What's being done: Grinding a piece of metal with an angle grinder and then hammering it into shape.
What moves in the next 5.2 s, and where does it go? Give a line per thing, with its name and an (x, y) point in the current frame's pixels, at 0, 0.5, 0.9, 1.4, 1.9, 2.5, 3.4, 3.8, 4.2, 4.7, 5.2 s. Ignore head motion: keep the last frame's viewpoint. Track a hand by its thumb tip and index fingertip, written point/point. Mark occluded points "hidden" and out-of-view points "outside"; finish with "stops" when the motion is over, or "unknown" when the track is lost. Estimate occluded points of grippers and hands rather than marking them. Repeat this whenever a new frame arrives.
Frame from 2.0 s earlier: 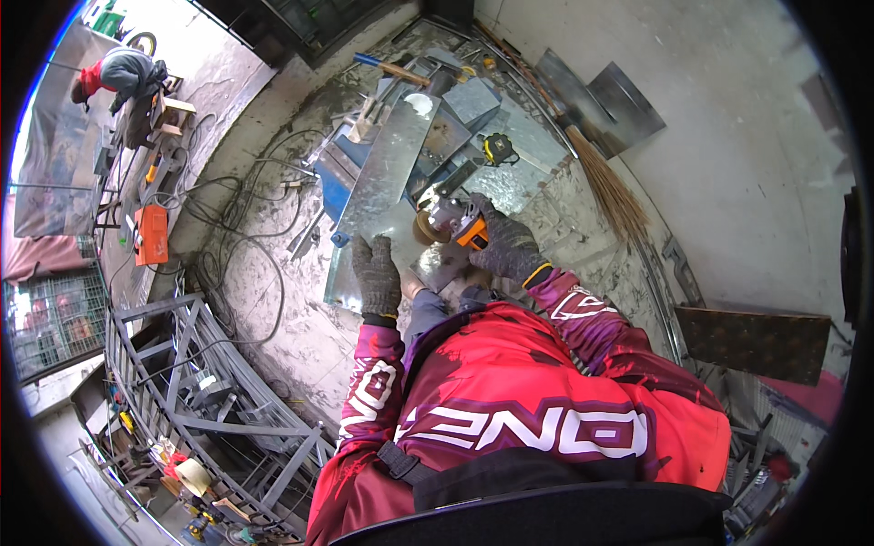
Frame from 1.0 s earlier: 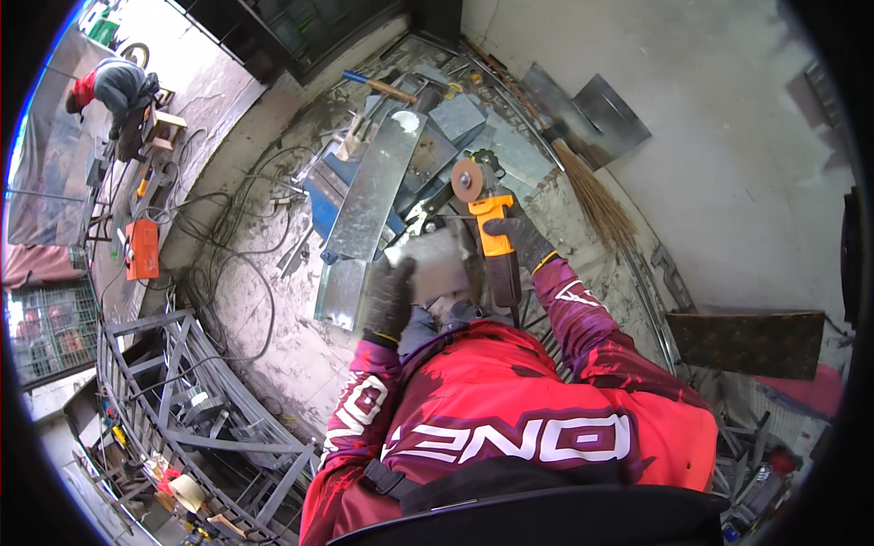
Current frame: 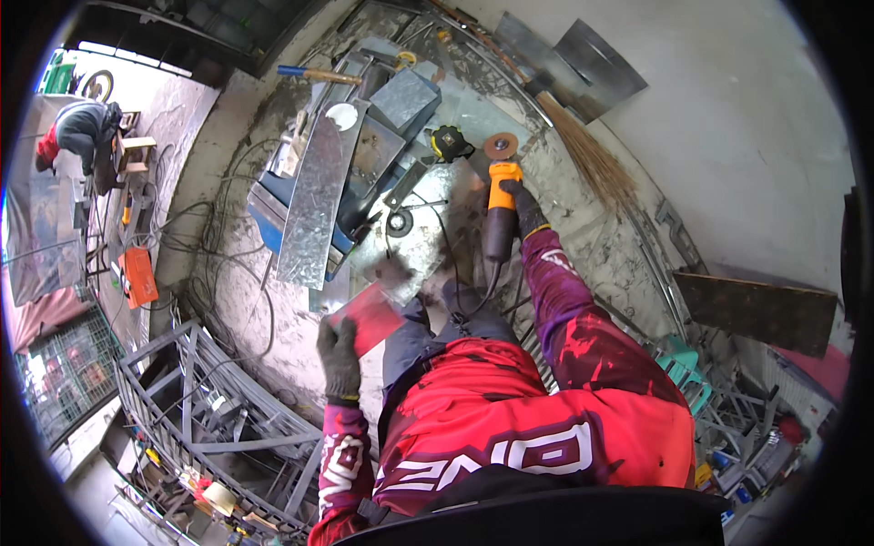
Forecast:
orange angle grinder: (503, 195) (502, 161) (501, 158) (500, 163) (506, 160) (502, 157) stops
small square metal plate: (366, 318) (358, 386) (363, 376) (367, 355) (356, 326) (359, 321) (422, 246) (468, 172) (470, 185) (471, 200) (473, 215)
small square metal plate: (404, 98) (404, 98) (404, 98) (404, 98) (404, 98) (404, 98) (404, 98) (404, 98) (411, 98) (451, 91) (476, 234)
left hand: (350, 320)/(351, 323) (345, 388)/(344, 392) (351, 376)/(350, 382) (351, 358)/(355, 361) (351, 344)/(346, 334) (346, 337)/(343, 325) (368, 253)/(394, 247) (435, 172)/(416, 124) (408, 129)/(389, 94) (452, 130)/(444, 90) (488, 255)/(463, 217)
right hand: (504, 183)/(496, 184) (499, 151)/(497, 150) (498, 150)/(500, 148) (499, 153)/(508, 154) (502, 156)/(515, 153) (497, 167)/(513, 161) (443, 247)/(444, 192) (475, 161)/(485, 118) (530, 211)/(531, 192) (523, 178)/(509, 179) (479, 205)/(455, 210)

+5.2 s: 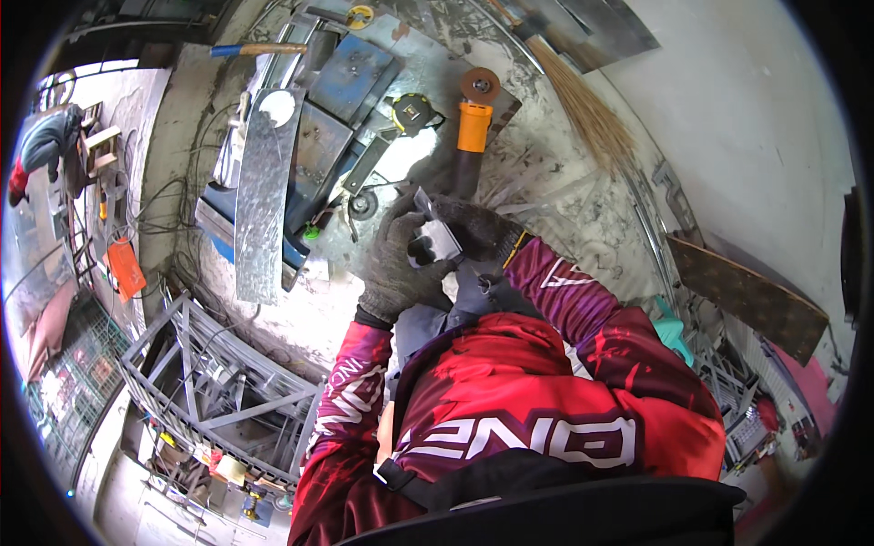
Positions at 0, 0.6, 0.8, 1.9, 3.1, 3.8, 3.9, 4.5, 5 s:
small square metal plate: (434, 218) (421, 221) (389, 236) (342, 303) (297, 318) (285, 328) (285, 325) (298, 341) (298, 360)
small square metal plate: (437, 242) (406, 233) (383, 260) (335, 314) (295, 332) (284, 345) (284, 342) (296, 345) (297, 362)
left hand: (451, 265)/(423, 220) (421, 265)/(395, 218) (402, 285)/(368, 238) (348, 368)/(314, 321) (322, 354)/(275, 326) (327, 363)/(271, 330) (325, 359)/(267, 329) (318, 380)/(269, 369) (319, 390)/(274, 372)
right hand: (440, 209)/(414, 210) (429, 192)/(389, 202) (385, 262)/(366, 230) (333, 304)/(317, 280) (300, 306)/(284, 298) (300, 379)/(261, 327) (300, 370)/(261, 322) (312, 348)/(290, 336) (308, 356)/(284, 345)

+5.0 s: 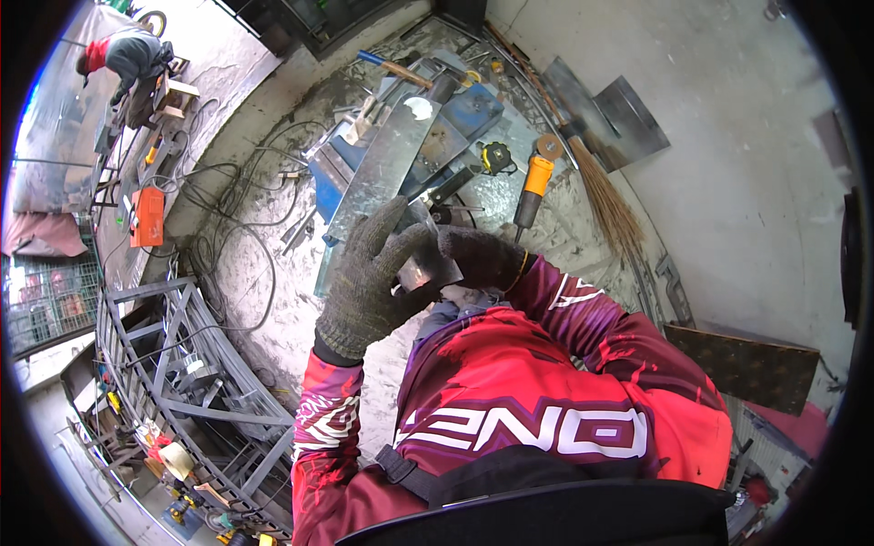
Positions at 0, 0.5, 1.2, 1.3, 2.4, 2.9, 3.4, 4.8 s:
small square metal plate: (430, 246) (427, 249) (433, 257) (433, 256) (397, 254) (404, 247) (404, 250) (405, 285)
small square metal plate: (425, 251) (421, 255) (425, 263) (423, 263) (367, 271) (375, 263) (383, 263) (403, 287)
left hand: (433, 285)/(429, 226) (429, 290)/(417, 225) (436, 299)/(420, 233) (436, 298)/(418, 231) (368, 294)/(355, 247) (381, 279)/(376, 278) (393, 278)/(388, 279) (393, 289)/(391, 292)
right hand: (439, 246)/(399, 251) (430, 259)/(394, 249) (443, 254)/(408, 256) (444, 256)/(409, 256) (411, 258)/(375, 249) (450, 209)/(378, 233) (419, 266)/(407, 246) (424, 297)/(411, 272)

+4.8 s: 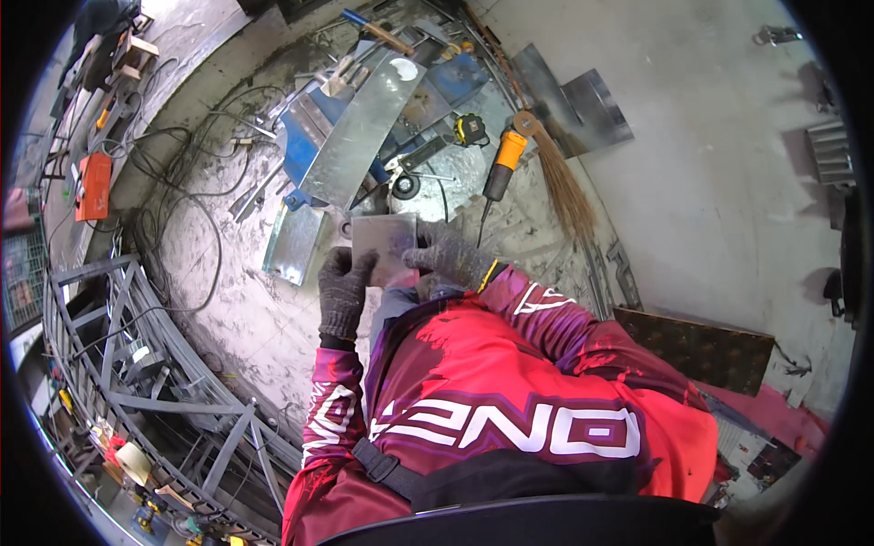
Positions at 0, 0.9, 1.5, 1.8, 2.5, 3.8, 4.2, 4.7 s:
small square metal plate: (384, 250) (368, 286) (319, 254) (294, 201) (310, 204) (325, 179) (326, 176) (309, 169)
small square metal plate: (388, 250) (420, 202) stops
long galvanized metal strip: (359, 130) (359, 130) (359, 130) (367, 129) (502, 86) (443, 44) stops
rubber mallet with wooden handle: (392, 40) (392, 40) (392, 40) (392, 40) (392, 40) (392, 40) (383, 37) (439, 36)
left hand: (370, 254)/(366, 258) (364, 299)/(355, 288) (315, 270)/(303, 255) (294, 217)/(285, 202) (296, 211)/(298, 196) (317, 181)/(312, 179) (315, 189)/(315, 187) (311, 177)/(303, 188)
right hand: (406, 262)/(391, 236) (433, 196)/(429, 189) (435, 140)/(435, 145) (397, 128)/(402, 140) (531, 107)/(528, 102) (472, 65)/(474, 62) (376, 35)/(380, 43) (440, 52)/(434, 44)

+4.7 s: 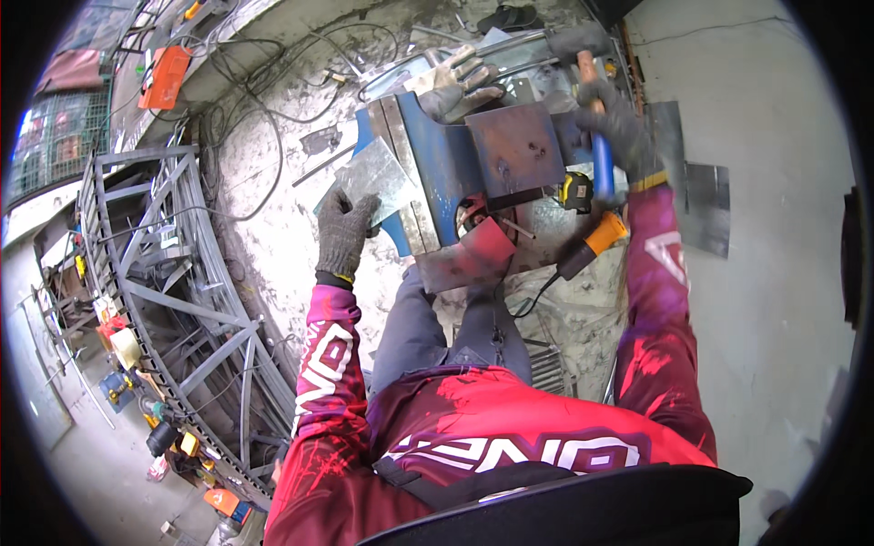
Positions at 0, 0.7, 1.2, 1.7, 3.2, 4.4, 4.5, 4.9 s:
small square metal plate: (376, 183) (399, 158) (401, 157) (402, 158) (397, 158) (360, 199) (352, 200) (346, 210)
rubber mallet with wooden handle: (593, 96) (483, 254) (474, 226) (438, 212) (443, 208) (499, 279) (498, 284) (492, 284)
left hand: (374, 195)/(363, 201) (394, 172)/(371, 159) (396, 171)/(374, 157) (393, 173)/(374, 158) (394, 174)/(372, 156) (367, 243)/(365, 225) (344, 231)/(352, 228) (344, 234)/(353, 236)
right hand: (584, 110)/(580, 93) (455, 309)/(477, 294) (437, 270)/(462, 261) (427, 252)/(455, 246) (423, 245)/(441, 244) (472, 308)/(477, 312) (470, 315)/(478, 315) (470, 321)/(477, 319)

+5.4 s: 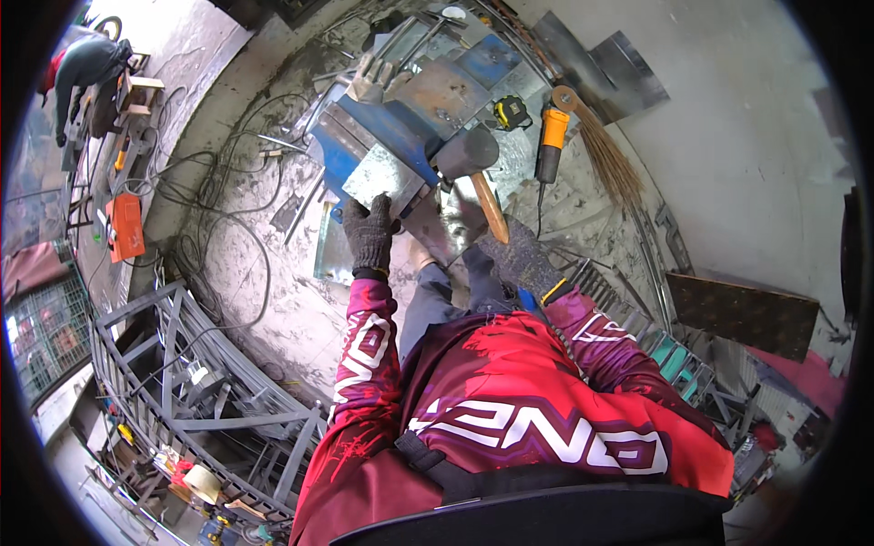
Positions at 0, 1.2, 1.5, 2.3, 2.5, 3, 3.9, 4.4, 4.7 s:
small square metal plate: (382, 182) (384, 181) (393, 187) (382, 170) (382, 170) (395, 191) (404, 204) stops
rubber mallet with wooden handle: (482, 188) (439, 190) (437, 180) (459, 180) (460, 162) (482, 154) (466, 187) (466, 173) (466, 183)
left hand: (384, 195)/(378, 194) (392, 199)/(382, 208) (395, 198)/(382, 212) (381, 187)/(370, 193) (381, 187)/(369, 194) (400, 205)/(394, 210) (392, 214)/(397, 213) (404, 229)/(397, 202) (409, 236)/(401, 204)
right hand: (485, 242)/(494, 232) (450, 237)/(455, 219) (453, 237)/(456, 217) (471, 229)/(476, 212) (472, 222)/(478, 207) (490, 220)/(502, 204) (499, 233)/(505, 213) (485, 222)/(496, 206) (485, 226)/(493, 208)

